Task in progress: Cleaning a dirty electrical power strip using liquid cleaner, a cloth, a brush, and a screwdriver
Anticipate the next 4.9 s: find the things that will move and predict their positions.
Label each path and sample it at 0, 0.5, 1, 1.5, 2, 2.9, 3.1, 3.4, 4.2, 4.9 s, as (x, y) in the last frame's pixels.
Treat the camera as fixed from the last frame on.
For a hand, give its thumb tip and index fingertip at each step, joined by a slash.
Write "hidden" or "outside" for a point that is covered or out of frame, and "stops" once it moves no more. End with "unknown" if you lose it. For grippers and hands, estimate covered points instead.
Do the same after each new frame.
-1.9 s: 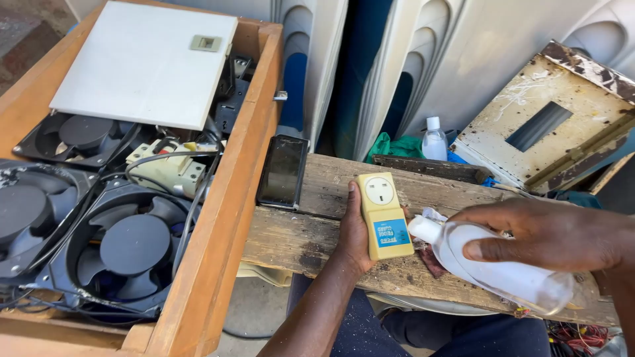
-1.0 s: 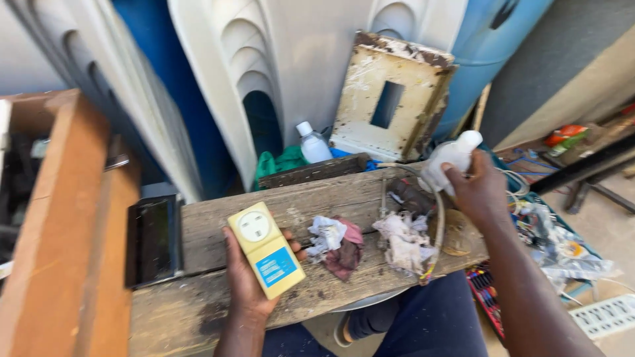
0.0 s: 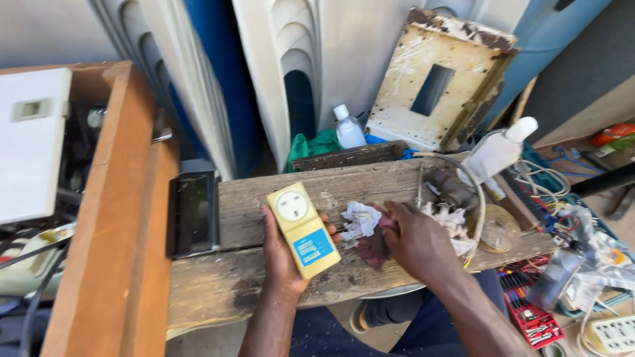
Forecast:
yellow plug-in socket adapter: (303, 230) (306, 232) (302, 230) (305, 228) (305, 233) (310, 230) (300, 232) (311, 229) (298, 216) (301, 216)
pale pinkish-white cloth: (449, 226) (432, 232) (318, 268) (309, 264) (320, 259) (329, 252) (312, 246) (330, 259) (307, 193) (326, 234)
left hand: (259, 206)/(315, 208) (265, 212)/(315, 203) (266, 217)/(319, 211) (267, 218)/(317, 216) (274, 222)/(314, 207) (265, 223)/(324, 217) (272, 220)/(317, 199) (264, 223)/(293, 191) (275, 226)/(301, 191) (280, 222)/(309, 206)
right hand: (387, 232)/(385, 204) (439, 236)/(445, 222) (321, 259)/(323, 241) (319, 282)/(313, 265) (332, 245)/(336, 235) (322, 292)/(322, 270) (306, 211)/(309, 202) (320, 288)/(320, 274) (292, 204)/(301, 193) (325, 252)/(326, 235)

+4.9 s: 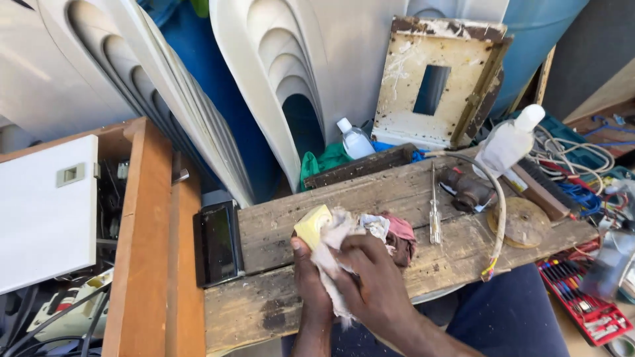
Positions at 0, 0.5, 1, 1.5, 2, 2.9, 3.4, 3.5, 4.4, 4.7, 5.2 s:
yellow plug-in socket adapter: (315, 234) (307, 244) (324, 261) (317, 260) (339, 285) (322, 281) (314, 279) (314, 288) (330, 274) (331, 272) (325, 263)
pale pinkish-white cloth: (333, 253) (329, 252) (338, 243) (324, 247) (319, 252) (332, 291) (330, 286) (347, 311) (335, 277) (341, 291) (351, 290)
left hand: (294, 243)/(321, 223) (286, 248)/(319, 224) (292, 243)/(317, 210) (299, 242)/(333, 223) (291, 256)/(317, 231) (290, 265)/(304, 227) (291, 260)/(319, 234) (285, 264)/(303, 233) (299, 252)/(300, 224) (293, 255)/(303, 226) (300, 255)/(297, 225)
right hand: (338, 269)/(338, 252) (329, 230)/(338, 234) (340, 231)/(333, 223) (325, 244)/(327, 239) (321, 241)/(325, 232) (346, 273)/(347, 266) (339, 280)/(347, 285) (352, 328)/(348, 316) (345, 260)/(350, 252) (357, 273)/(350, 259) (345, 334)/(354, 318)

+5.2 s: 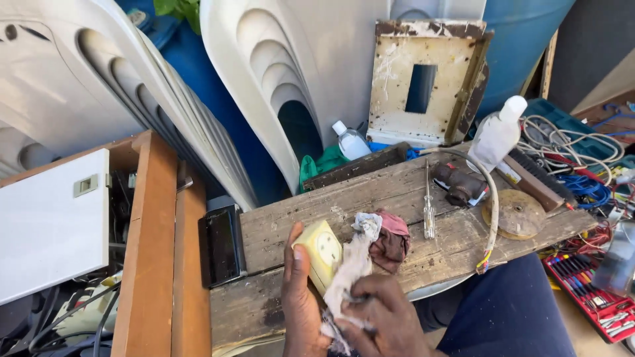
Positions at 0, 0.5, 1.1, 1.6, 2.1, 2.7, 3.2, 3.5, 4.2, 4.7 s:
yellow plug-in socket adapter: (323, 258) (303, 262) (303, 262) (303, 258) (298, 257) (307, 277) (309, 273) (310, 280) (314, 275) (328, 276)
pale pinkish-white cloth: (347, 283) (343, 292) (364, 298) (346, 280) (338, 262) (347, 291) (345, 293) (352, 302) (342, 305) (351, 313)
left hand: (298, 250)/(298, 224) (267, 244)/(263, 230) (260, 238)/(265, 236) (254, 244)/(285, 226) (255, 254)/(294, 233) (261, 260)/(274, 233) (285, 268)/(279, 243) (276, 279)/(280, 245) (274, 274)/(323, 258) (287, 269)/(334, 244)
right hand: (341, 323)/(350, 309) (338, 322)/(346, 315) (357, 321)/(367, 312) (353, 294)/(342, 286) (329, 317)/(325, 305) (344, 285)/(356, 291) (347, 292)/(346, 284) (352, 292)/(351, 275) (343, 294)/(339, 277) (343, 299)/(345, 276)

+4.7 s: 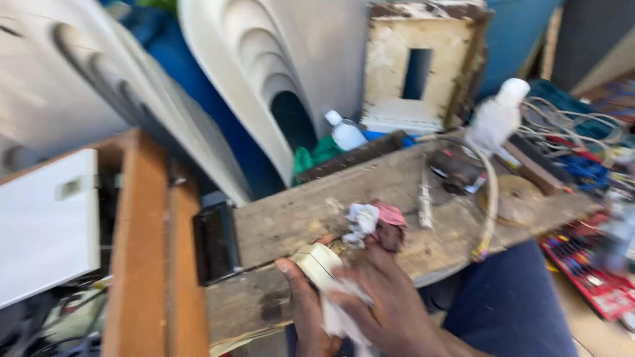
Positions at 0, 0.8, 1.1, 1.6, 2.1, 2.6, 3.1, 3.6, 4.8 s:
yellow plug-in socket adapter: (321, 272) (327, 297) (323, 289) (333, 309) (331, 297) (320, 275) (313, 269) (321, 275) (276, 265)
pale pinkish-white cloth: (344, 309) (347, 308) (347, 309) (364, 312) (362, 291) (341, 286) (324, 289) (374, 329) (308, 292)
left hand: (280, 266)/(327, 239) (279, 263)/(331, 273) (292, 269)/(341, 272) (293, 288)/(346, 271) (294, 270)/(334, 277) (282, 242)/(321, 257) (282, 238)/(315, 256) (284, 244)/(317, 255) (257, 260)/(269, 228)
right hand: (335, 296)/(337, 272) (337, 264)/(329, 261) (350, 267)/(326, 253) (352, 278)/(329, 249) (344, 262)/(353, 248) (322, 277)/(329, 269) (305, 269)/(320, 276) (360, 334)/(362, 337) (323, 287)/(305, 250)

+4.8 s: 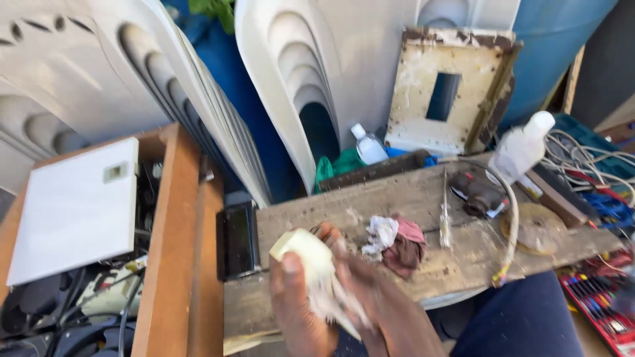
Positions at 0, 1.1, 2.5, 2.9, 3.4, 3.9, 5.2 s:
yellow plug-in socket adapter: (308, 266) (371, 300) (358, 299) (356, 305) (351, 307) (349, 306) (327, 302)
pale pinkish-white cloth: (335, 296) (396, 288) (390, 299) (383, 292) (385, 308) (372, 307) (381, 302)
left hand: (293, 258)/(301, 230) (387, 324)/(349, 269) (356, 316)/(331, 259) (324, 299)/(323, 244) (316, 272)/(338, 242) (308, 275)/(333, 242) (284, 271)/(326, 249)
right hand: (350, 292)/(333, 255) (382, 274)/(391, 259) (380, 260)/(371, 258) (379, 269)/(379, 266) (369, 280)/(364, 269) (370, 287)/(367, 279) (469, 224)/(484, 213)

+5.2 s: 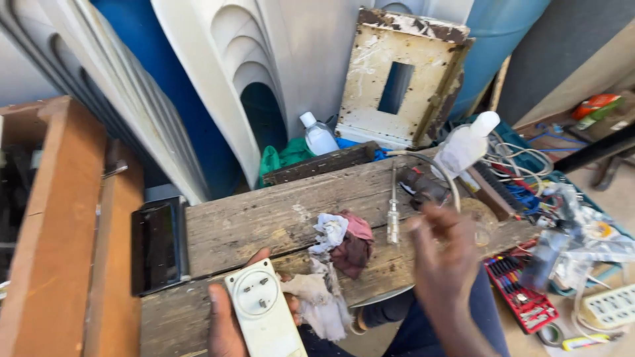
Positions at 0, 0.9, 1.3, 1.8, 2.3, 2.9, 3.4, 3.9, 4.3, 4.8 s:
yellow plug-in socket adapter: (266, 313) (292, 320) (304, 322) (307, 322) (311, 321) (311, 321) (315, 323) (311, 323) (309, 324) (304, 323)
large clear cleaner bottle with white cap: (464, 148) (410, 255) (395, 301) (405, 295) (401, 297) (413, 284) (422, 285) (417, 275) (438, 176) (380, 184)
left hand: (213, 284)/(266, 251) (222, 289)/(286, 247) (237, 284)/(295, 249) (240, 285)/(299, 249) (243, 280)/(305, 253) (245, 278)/(314, 257) (251, 275)/(320, 260) (245, 276)/(320, 259) (242, 285)/(307, 252) (236, 282)/(304, 248)
right hand: (415, 222)/(429, 210) (412, 262)/(394, 231) (377, 289)/(361, 255) (380, 280)/(363, 247) (373, 279)/(357, 260) (388, 263)/(379, 232) (384, 268)/(379, 230) (404, 260)/(388, 224) (445, 186)/(458, 157) (383, 198)/(399, 164)

